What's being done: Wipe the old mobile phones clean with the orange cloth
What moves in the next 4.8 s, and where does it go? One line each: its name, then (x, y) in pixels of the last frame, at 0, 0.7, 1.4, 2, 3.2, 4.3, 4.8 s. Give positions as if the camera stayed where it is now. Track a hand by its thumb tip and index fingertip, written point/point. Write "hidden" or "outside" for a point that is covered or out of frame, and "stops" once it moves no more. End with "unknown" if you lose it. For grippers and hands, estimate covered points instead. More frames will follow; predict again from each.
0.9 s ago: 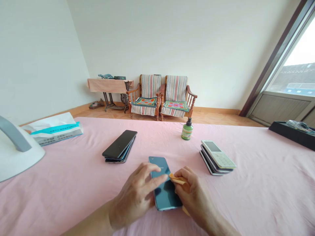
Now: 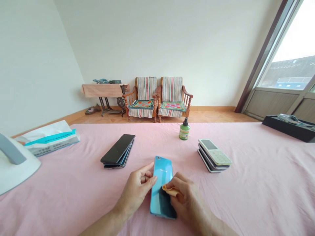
blue smartphone: (162, 186) (164, 190) (170, 188) (167, 183) (164, 180) stops
orange cloth: (171, 191) (172, 180) (175, 180) (173, 190) (166, 172) (160, 161) (160, 159)
left hand: (160, 176)/(157, 162) (162, 226)/(164, 167) (168, 232)/(166, 173) (168, 210)/(168, 206) (160, 203)/(166, 209) (158, 204)/(164, 210) (158, 203)/(163, 211)
right hand: (178, 199)/(166, 196) (176, 185)/(167, 181) (180, 185)/(171, 181) (181, 194)/(170, 195) (173, 174)/(161, 174) (165, 161)/(158, 166) (166, 161)/(159, 165)

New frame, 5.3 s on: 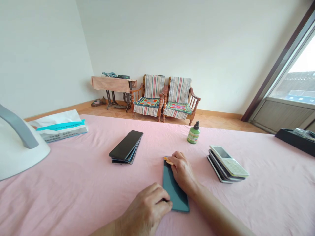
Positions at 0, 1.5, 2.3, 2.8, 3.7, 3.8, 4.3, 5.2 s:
orange cloth: (168, 161) (174, 207) (183, 187) (171, 166) (177, 184) (177, 192) (185, 192) (185, 209)
left hand: (167, 204)/(172, 215) (161, 205)/(169, 178) (166, 210)/(175, 204) (167, 210)/(176, 204) (167, 210)/(175, 205) (167, 211)/(176, 203) (166, 209)/(172, 204) (167, 209)/(173, 202)
right hand: (174, 162)/(167, 166) (175, 205)/(165, 211) (187, 188)/(176, 189) (176, 166)/(167, 167) (182, 189)/(169, 188) (184, 199)/(170, 196) (191, 200)/(178, 196) (193, 215)/(178, 214)

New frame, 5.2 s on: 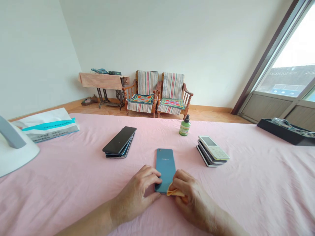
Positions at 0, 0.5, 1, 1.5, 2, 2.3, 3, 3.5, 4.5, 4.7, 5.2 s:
blue smartphone: (166, 170) (166, 170) (167, 169) (159, 162) (157, 161) (156, 161) (163, 168) (165, 171) stops
orange cloth: (175, 192) (180, 176) (184, 171) (165, 166) (163, 149) (161, 154) (166, 161) (169, 166) (157, 176) (159, 173) (184, 174)
left hand: (159, 194)/(165, 187) (160, 194)/(166, 187) (161, 195)/(166, 184) (155, 182)/(157, 178) (151, 179)/(151, 186) (151, 178)/(152, 182) (156, 174)/(152, 182) (159, 180)/(154, 186) (161, 179)/(157, 184) (161, 179)/(157, 183) (159, 176)/(153, 182)
right hand: (182, 196)/(168, 197) (180, 179)/(177, 183) (178, 167)/(177, 172) (159, 168)/(157, 171) (165, 152)/(157, 150) (164, 158)/(154, 155) unknown

